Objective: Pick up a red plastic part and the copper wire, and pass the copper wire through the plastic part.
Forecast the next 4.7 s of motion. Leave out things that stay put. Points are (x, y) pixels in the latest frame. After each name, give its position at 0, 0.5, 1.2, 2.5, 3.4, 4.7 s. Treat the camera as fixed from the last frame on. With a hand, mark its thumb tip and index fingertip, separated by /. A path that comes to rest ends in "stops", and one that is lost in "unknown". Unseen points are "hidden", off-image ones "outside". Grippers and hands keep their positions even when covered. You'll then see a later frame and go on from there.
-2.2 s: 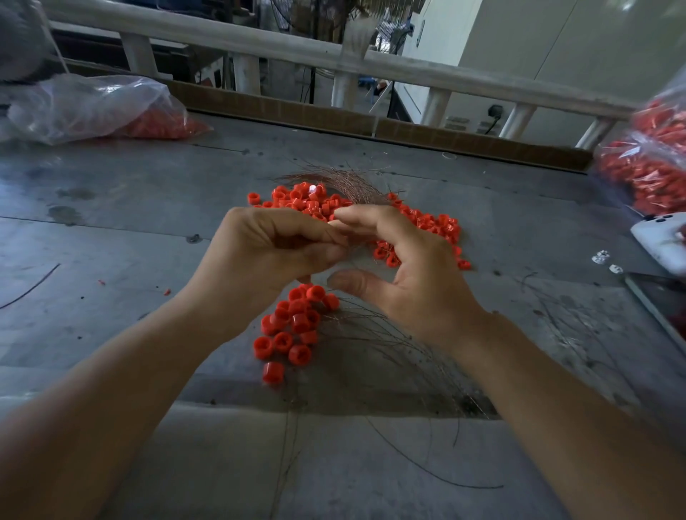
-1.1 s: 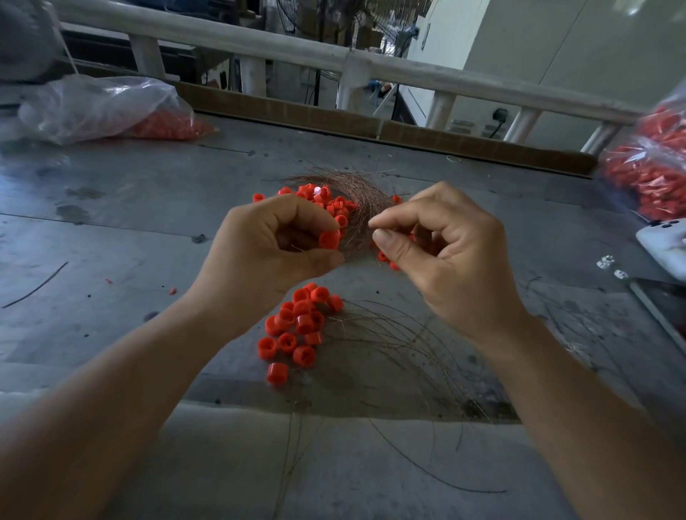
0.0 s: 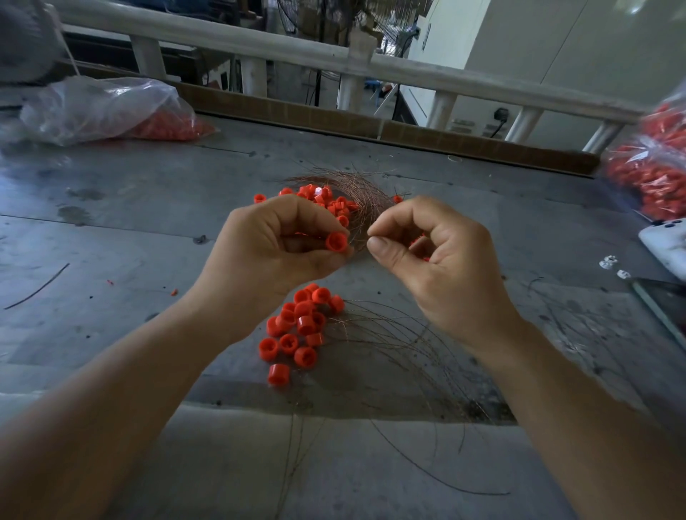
red plastic cap: (337, 242) (339, 244) (348, 234) (352, 238) (348, 235) (349, 242)
thin copper wire: (363, 238) (354, 253) (365, 242) (374, 246) (366, 253) (424, 316)
left hand: (346, 270)/(346, 236) (348, 272)/(348, 235) (338, 244)/(360, 225) (335, 260)/(366, 228) (336, 252)/(362, 228) (338, 258)/(365, 241)
right hand: (364, 239)/(366, 234) (348, 255)/(350, 253) (360, 247)/(364, 247) (364, 252)/(387, 228) (360, 257)/(393, 226) (405, 261)/(408, 259)

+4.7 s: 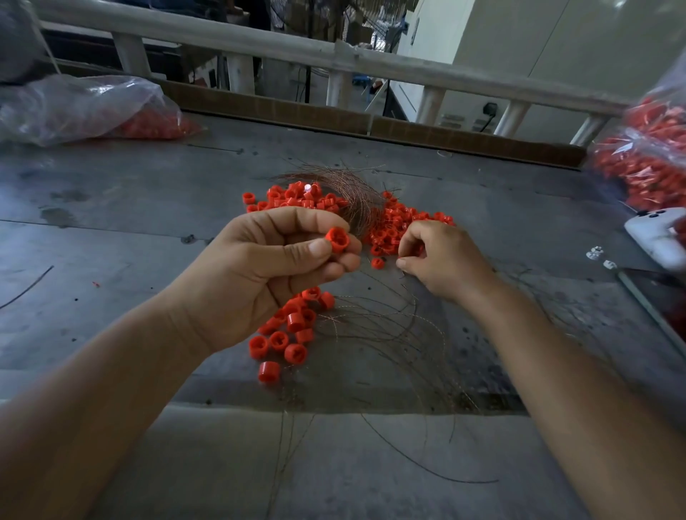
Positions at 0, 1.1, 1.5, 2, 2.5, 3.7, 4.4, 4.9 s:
red plastic cap: (337, 239) (332, 245) (333, 245) (331, 251) (335, 254) (345, 272) (343, 266) (321, 242)
small red plastic insert: hidden (348, 243) (354, 243) (340, 250) (340, 254) hidden hidden hidden
left hand: (326, 255)/(352, 238) (325, 261)/(345, 243) (327, 263)/(351, 246) (327, 265)/(342, 242) (329, 265)/(343, 243) (334, 285)/(366, 249) (363, 286)/(367, 203) (317, 232)/(337, 193)
right hand: (395, 257)/(399, 255) (345, 252)/(349, 245) (346, 256)/(340, 232) (335, 261)/(328, 232) (336, 266)/(332, 236) (330, 281)/(313, 257) (328, 276)/(328, 272) (344, 262)/(329, 248)

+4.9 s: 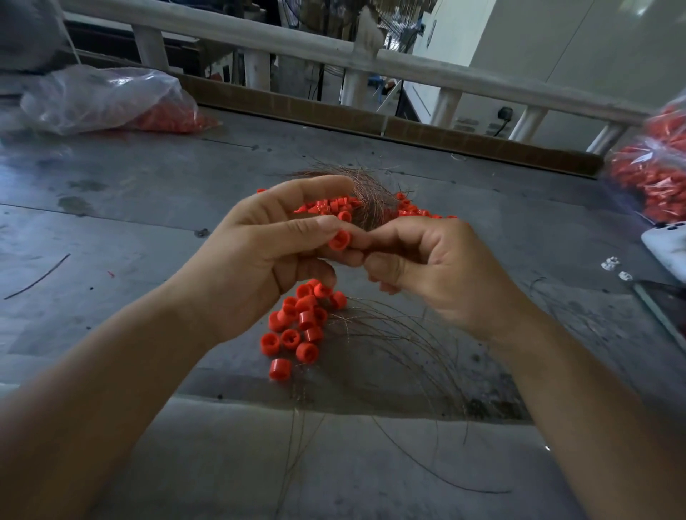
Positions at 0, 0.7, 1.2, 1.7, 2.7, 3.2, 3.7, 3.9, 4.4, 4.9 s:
red plastic cap: (339, 240) (304, 288) stops
red plastic cap: hidden hidden (288, 248) hidden hidden hidden (337, 238) (338, 240) (329, 239) (341, 242)
thin copper wire: hidden hidden hidden hidden (345, 245) (346, 250) (386, 214) (375, 225) (370, 232) (363, 238)
left hand: (336, 230)/(356, 191) (307, 245)/(307, 255) (286, 244)/(290, 225) (315, 238)/(328, 215) (349, 245)/(349, 253) (330, 237)/(336, 249) (348, 263)/(348, 226) (348, 267)/(350, 230) (345, 265)/(349, 234) (358, 267)/(360, 230)
right hand: (362, 262)/(346, 247) (361, 301)/(359, 304) (372, 264)/(377, 273) (371, 248)/(369, 222) (344, 266)/(340, 253) (355, 254)/(353, 242) (392, 212)/(396, 212) (382, 223)/(383, 222) (374, 228)/(378, 227) (365, 235)/(368, 233)

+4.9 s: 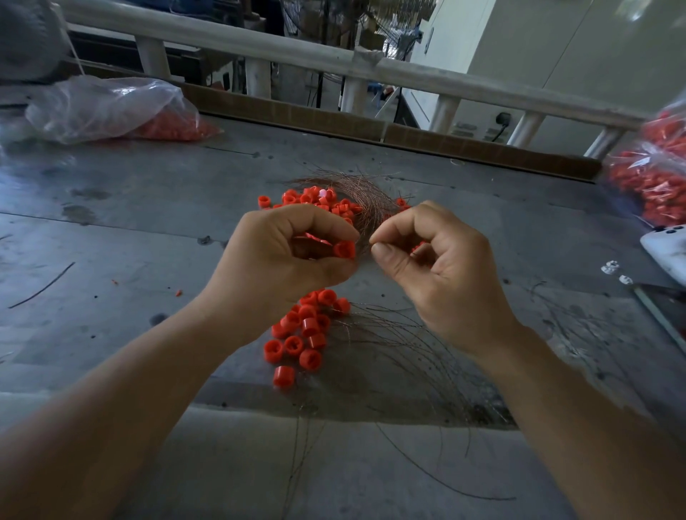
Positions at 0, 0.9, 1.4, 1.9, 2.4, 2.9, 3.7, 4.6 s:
red plastic cap: (344, 250) (359, 236) (358, 237) (354, 230) (362, 245) (360, 240) (358, 238) (362, 250)
thin copper wire: (366, 246) (375, 241) (374, 241) (378, 239) (377, 253) (375, 249) (372, 253) (374, 260)
left hand: (361, 275)/(363, 238) (344, 260)/(373, 229) (341, 258)/(373, 233) (340, 252)/(368, 226) (348, 265)/(376, 240) (353, 255)/(373, 230) (341, 262)/(375, 230) (350, 264)/(376, 239)
right hand: (368, 242)/(371, 241) (372, 241)/(374, 242) (373, 243)/(373, 243) (378, 240)/(377, 229) (358, 267)/(384, 244) (365, 253)/(363, 256) (362, 256)/(371, 266) (361, 267)/(371, 273)

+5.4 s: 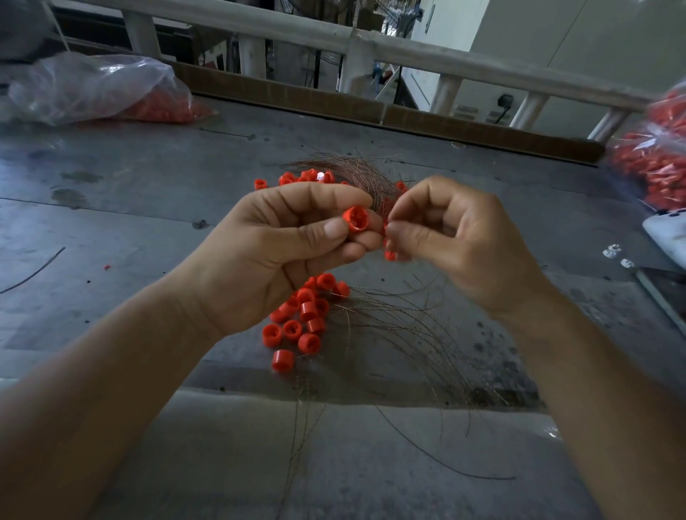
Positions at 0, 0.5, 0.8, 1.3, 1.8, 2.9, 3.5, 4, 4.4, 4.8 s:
red plastic cap: (356, 219) (352, 213) (353, 216) (355, 228) (352, 234) (348, 248) (356, 245) (365, 260) (368, 253) (367, 253)
thin copper wire: (384, 229) (446, 274) (430, 299) (431, 266) hidden hidden hidden hidden hidden hidden
small red plastic insert: (390, 255) (390, 255) (398, 235) (413, 201) (381, 221) (355, 248) (360, 244) hidden hidden hidden
left hand: (343, 236)/(374, 212) (337, 229)/(370, 205) (341, 232)/(371, 208) (340, 243)/(374, 221) (344, 248)/(365, 227) (347, 262)/(362, 240) (351, 258)/(374, 242) (356, 273)/(381, 228) (391, 271)/(389, 193) (384, 270)/(388, 184)
right hand: (375, 228)/(389, 223) (392, 248)/(386, 235) (396, 241)/(391, 240) (413, 199)/(403, 185) (367, 228)/(372, 208) (346, 255)/(347, 222) (351, 251)/(354, 217) (347, 271)/(332, 233) (349, 257)/(347, 253) (349, 258)/(347, 257)

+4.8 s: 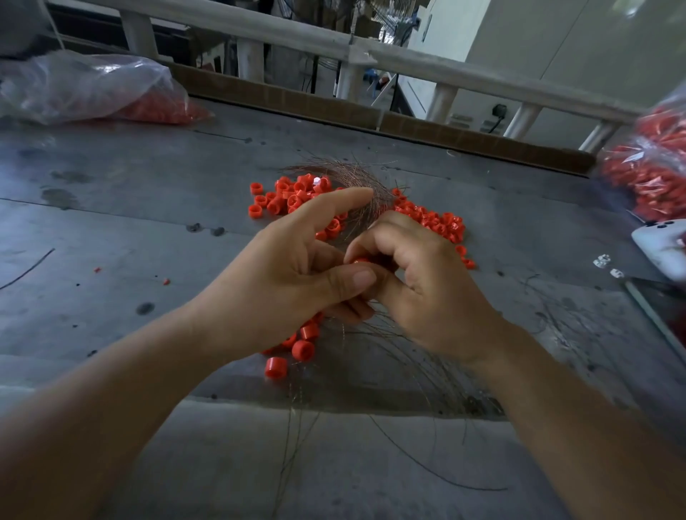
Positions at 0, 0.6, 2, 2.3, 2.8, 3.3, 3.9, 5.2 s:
red plastic cap: (361, 262) (362, 250) (312, 286) stops
red plastic cap: hidden hidden hidden (291, 246) hidden hidden hidden (334, 240)
left hand: (379, 280)/(384, 193) (351, 273)/(370, 184) (327, 254)/(315, 275) (277, 238)/(286, 214) (298, 232)/(300, 227) (309, 230)/(316, 216) (321, 239)/(338, 216) (340, 266)/(345, 233)
right hand: (343, 266)/(341, 265) (348, 266)/(343, 213) (348, 300)/(352, 303) (353, 278)/(361, 287) (387, 244)/(387, 254) (354, 263)/(347, 240) (375, 237)/(368, 229) (374, 231)/(370, 234)

